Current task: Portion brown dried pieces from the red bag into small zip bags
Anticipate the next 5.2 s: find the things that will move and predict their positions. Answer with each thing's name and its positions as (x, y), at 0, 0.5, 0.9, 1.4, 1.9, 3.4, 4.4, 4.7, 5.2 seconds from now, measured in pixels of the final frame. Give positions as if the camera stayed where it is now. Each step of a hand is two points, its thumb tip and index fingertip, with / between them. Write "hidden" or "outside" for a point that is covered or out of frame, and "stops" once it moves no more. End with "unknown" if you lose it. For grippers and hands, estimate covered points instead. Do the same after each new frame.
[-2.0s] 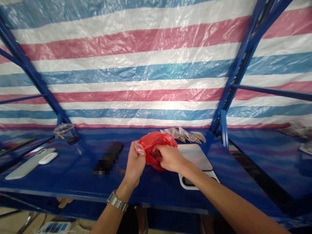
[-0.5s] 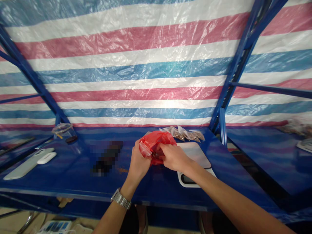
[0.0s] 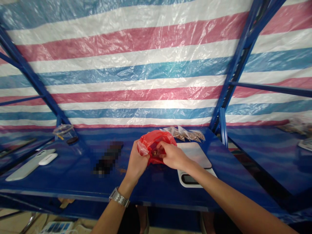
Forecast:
red plastic bag: (156, 143) (157, 157) (157, 157) (157, 157) (157, 157) (149, 146) (153, 145) stops
small clear zip bag: (142, 149) (126, 143) (140, 147) (140, 143) (156, 147) (154, 163) (145, 153) (142, 149) (140, 149)
pinch of brown dried pieces: (155, 153) (156, 150) (158, 145) (162, 137) (160, 144) hidden hidden hidden hidden
left hand: (150, 154)/(147, 140) (137, 142)/(126, 132) (151, 140)/(142, 134) (150, 137)/(145, 131) (162, 147)/(161, 141) (159, 165)/(159, 167) unknown
right hand: (162, 156)/(158, 151) (161, 151)/(157, 148) (162, 147)/(160, 142) (166, 140)/(163, 134) (167, 145)/(158, 139) (161, 150)/(154, 147) (163, 154)/(158, 149) (160, 154)/(156, 151) (160, 153)/(154, 148)

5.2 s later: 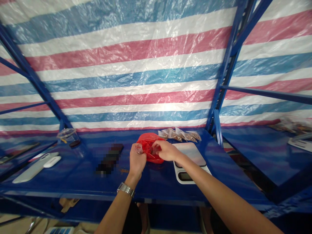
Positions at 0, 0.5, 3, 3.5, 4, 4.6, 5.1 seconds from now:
small clear zip bag: (139, 150) (137, 147) (134, 150) (132, 144) (159, 147) (186, 153) (189, 154)
left hand: (143, 156)/(143, 148) (142, 150)/(139, 144) (136, 154)/(136, 150) (137, 144)/(129, 139) (165, 154)/(159, 139) (179, 147)/(173, 134) (168, 140)/(169, 134)
right hand: (158, 153)/(152, 149) (160, 149)/(154, 147) (157, 155)/(152, 153) (157, 141)/(150, 139) (166, 140)/(162, 142) (188, 140)/(185, 138) (200, 135)/(195, 135)

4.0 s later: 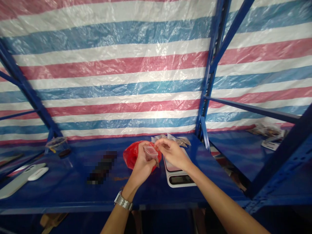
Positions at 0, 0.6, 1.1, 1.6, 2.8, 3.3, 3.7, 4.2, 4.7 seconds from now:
small clear zip bag: (151, 153) (177, 158) (180, 159) stops
left hand: (157, 159)/(151, 145) (170, 152)/(165, 141) (160, 146)/(161, 140) (158, 148)/(162, 143) (162, 148)/(167, 144) (162, 148)/(168, 145) (163, 149)/(168, 145) stops
right hand: (157, 146)/(154, 148) (178, 145)/(176, 144) (189, 140)/(185, 141) (186, 140)/(181, 142) (184, 144)/(183, 145) (185, 144)/(184, 147) (183, 145)/(182, 148) (184, 144)/(182, 146) (184, 143)/(184, 144)

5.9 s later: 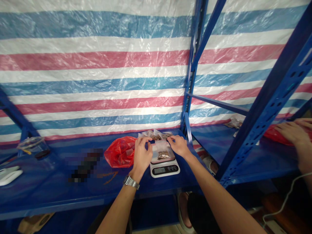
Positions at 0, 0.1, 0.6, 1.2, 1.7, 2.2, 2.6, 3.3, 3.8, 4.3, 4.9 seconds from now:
small clear zip bag: (163, 152) (163, 152) (163, 152) (163, 152) (163, 152) (163, 151) (161, 151) (156, 149) (159, 150) stops
left hand: (148, 143)/(153, 140) (148, 143)/(153, 140) (148, 143)/(152, 140) (146, 143)/(151, 140) (133, 154)/(139, 153) (122, 155)/(128, 154) (156, 144)/(157, 141) (152, 144)/(154, 145) (154, 145)/(156, 144) (148, 144)/(150, 141) (148, 150)/(151, 146)
right hand: (168, 138)/(168, 139) (168, 138)/(168, 140) (168, 139)/(168, 140) (168, 139)/(168, 141) (169, 138)/(169, 140) (165, 138)/(164, 140) (163, 138)/(164, 141) (160, 137)/(160, 137) (162, 142)/(163, 143) stops

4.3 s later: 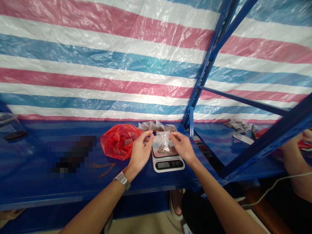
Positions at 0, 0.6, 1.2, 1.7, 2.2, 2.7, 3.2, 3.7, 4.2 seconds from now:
small clear zip bag: (163, 143) (164, 142) (165, 142) (166, 143) (166, 143) (166, 143) (166, 143) (158, 144) (157, 147)
left hand: (154, 136)/(154, 132) (154, 143)/(156, 138) (156, 143)/(158, 138) (155, 142)/(158, 138) (145, 143)/(148, 141) (145, 145)/(149, 142) (148, 146)/(152, 145) (156, 135)/(160, 137) (153, 136)/(155, 139)
right hand: (169, 134)/(168, 137) (170, 134)/(169, 137) (171, 133)/(170, 135) (181, 132)/(179, 133) (186, 136)/(182, 137) (180, 136)/(177, 137) (171, 136)/(171, 138) (161, 134)/(160, 137) (159, 134)/(158, 140)

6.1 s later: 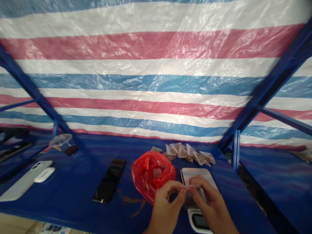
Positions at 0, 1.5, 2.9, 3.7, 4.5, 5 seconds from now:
small clear zip bag: (190, 194) (216, 138) (203, 151) stops
left hand: (187, 188)/(187, 191) (175, 176)/(179, 173) (139, 168)/(142, 154) (141, 170)/(146, 163) (145, 174)/(148, 162) (146, 172)/(143, 157)
right hand: (188, 187)/(188, 191) (218, 138)/(215, 137) (161, 173)/(157, 173) (160, 176)/(153, 167) (161, 181)/(151, 178) (168, 172)/(164, 162)

